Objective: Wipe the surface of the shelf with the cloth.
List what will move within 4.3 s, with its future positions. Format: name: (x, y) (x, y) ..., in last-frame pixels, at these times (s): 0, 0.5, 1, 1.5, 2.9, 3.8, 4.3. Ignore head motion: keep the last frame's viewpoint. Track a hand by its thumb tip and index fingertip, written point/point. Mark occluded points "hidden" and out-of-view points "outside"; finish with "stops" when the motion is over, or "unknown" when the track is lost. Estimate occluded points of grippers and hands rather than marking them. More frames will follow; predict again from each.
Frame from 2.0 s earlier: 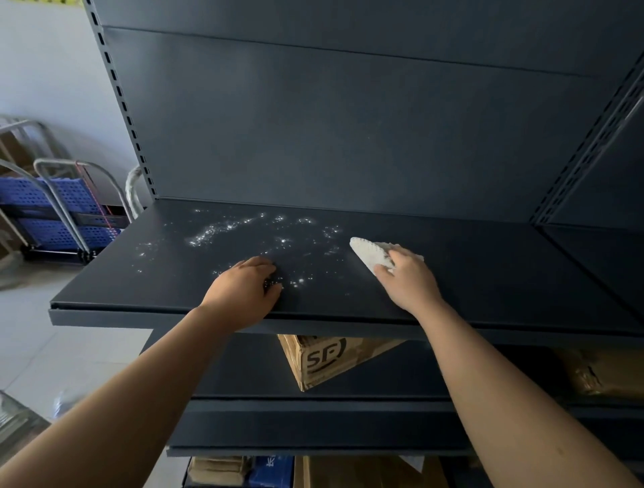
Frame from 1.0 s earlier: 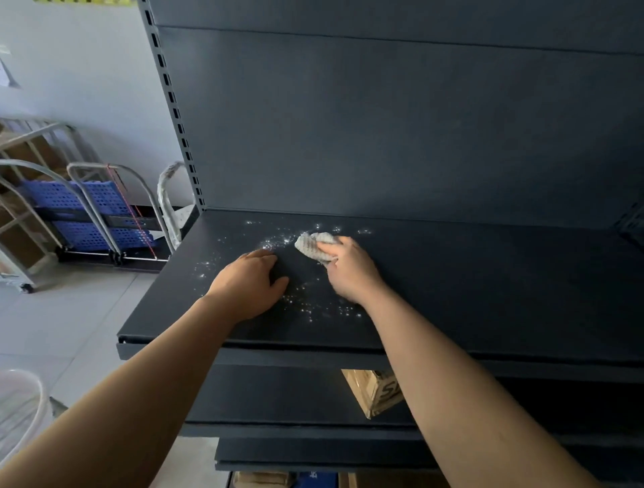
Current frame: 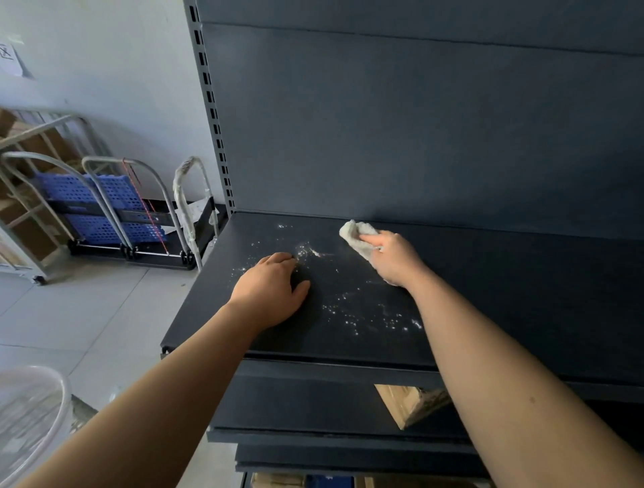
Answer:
white textured cloth: (360, 239) (351, 280) (411, 293) (392, 257) (265, 218) (318, 258) (297, 290)
left hand: (309, 279)/(297, 259) (303, 305)/(294, 288) (273, 313)/(270, 295) (249, 299)/(241, 279) (221, 305)/(210, 289) (197, 322)/(198, 321) (204, 337)/(213, 344)
right hand: (360, 245)/(351, 235) (363, 298)/(348, 274) (420, 317)/(407, 284) (401, 276)/(389, 255) (275, 228)/(265, 218) (334, 264)/(313, 234) (310, 292)/(290, 261)

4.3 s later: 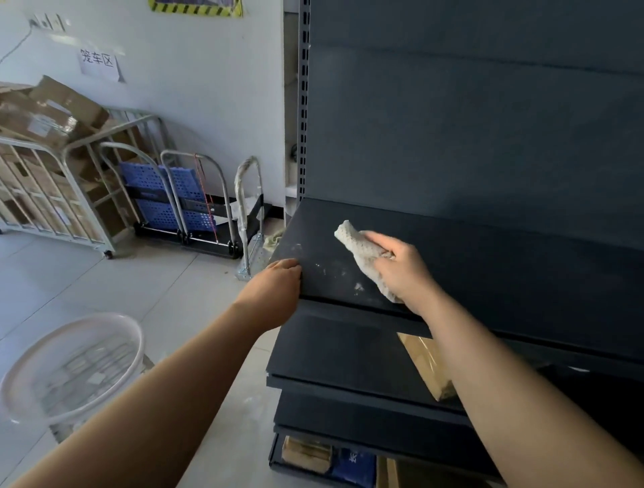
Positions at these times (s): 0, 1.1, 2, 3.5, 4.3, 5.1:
white textured cloth: (365, 255) (489, 275) (342, 245) (267, 256) (264, 231) (288, 263)
left hand: (287, 285)/(291, 294) (288, 283)/(285, 280) (266, 284)/(267, 285) (275, 294)/(278, 285) stops
right hand: (376, 257)/(362, 231) (499, 294)/(496, 279) (343, 250)/(343, 263) (291, 251)/(269, 250) (287, 221)/(267, 225) (307, 255)/(288, 267)

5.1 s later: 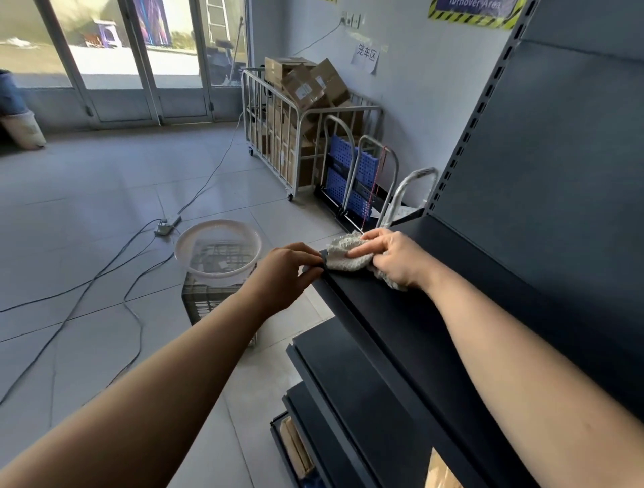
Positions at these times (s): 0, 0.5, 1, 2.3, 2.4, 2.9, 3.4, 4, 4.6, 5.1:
white textured cloth: (351, 255) (363, 223) (395, 265) (370, 216) (345, 209) (360, 212) (398, 269) (447, 428) (540, 437) outside
left hand: (319, 270)/(325, 265) (321, 266)/(327, 262) (321, 269)/(327, 263) (324, 265)/(329, 262) (325, 266)/(330, 261) (324, 266)/(330, 262) (318, 264)/(328, 262) (321, 299)/(340, 297) (424, 367)/(428, 362) (481, 404)/(486, 388)
right hand: (377, 261)/(346, 256) (390, 224)/(363, 223) (414, 267)/(390, 252) (375, 231)/(370, 217) (359, 220)/(349, 203) (369, 223)/(360, 210) (410, 294)/(399, 265) (484, 457)/(451, 433) (556, 459)/(530, 415) outside

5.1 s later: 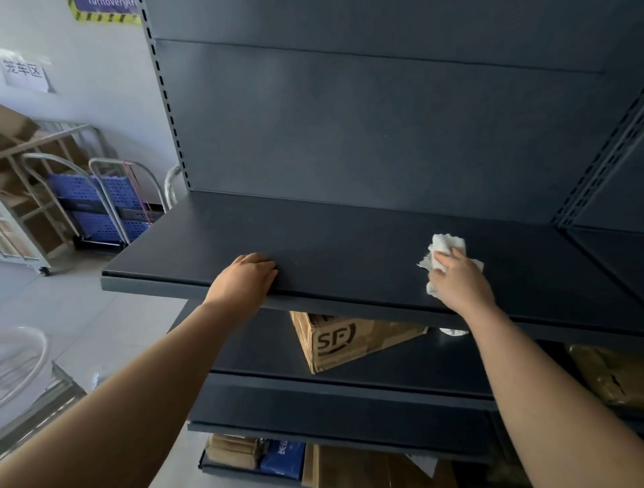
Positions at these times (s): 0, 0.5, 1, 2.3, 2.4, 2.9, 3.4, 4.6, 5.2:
white textured cloth: (445, 256) (268, 241) (258, 203) (284, 242) (249, 247) (313, 235) (243, 205) (246, 274) (351, 307)
left hand: (273, 265)/(275, 260) (197, 260)/(200, 264) (146, 252)/(152, 254) (127, 268)/(133, 274) (127, 267)/(133, 273) (124, 273)/(132, 271) (126, 273)/(133, 266) (181, 295)/(187, 289) (246, 320)/(250, 297)
right hand: (436, 268)/(433, 255) (266, 260)/(260, 232) (244, 218)/(254, 200) (281, 259)/(284, 231) (248, 263)/(247, 235) (307, 245)/(314, 231) (237, 218)/(238, 205) (258, 296)/(235, 262) (372, 331)/(345, 299)

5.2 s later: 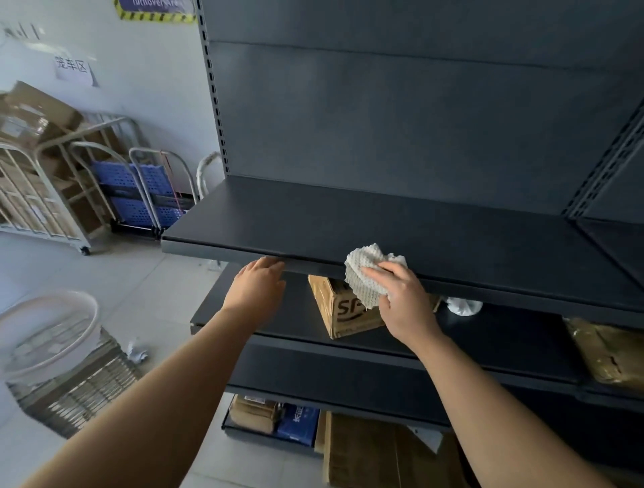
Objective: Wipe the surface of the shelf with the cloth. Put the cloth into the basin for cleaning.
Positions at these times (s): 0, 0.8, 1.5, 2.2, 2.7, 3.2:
white textured cloth: (370, 272) (192, 300) outside outside outside (34, 332)
left hand: (281, 278)/(284, 261) (155, 318)/(158, 297) outside outside outside (13, 342)/(18, 338)
right hand: (387, 293)/(365, 265) (202, 310)/(208, 275) outside outside (2, 296)/(3, 289) (45, 324)/(49, 320)

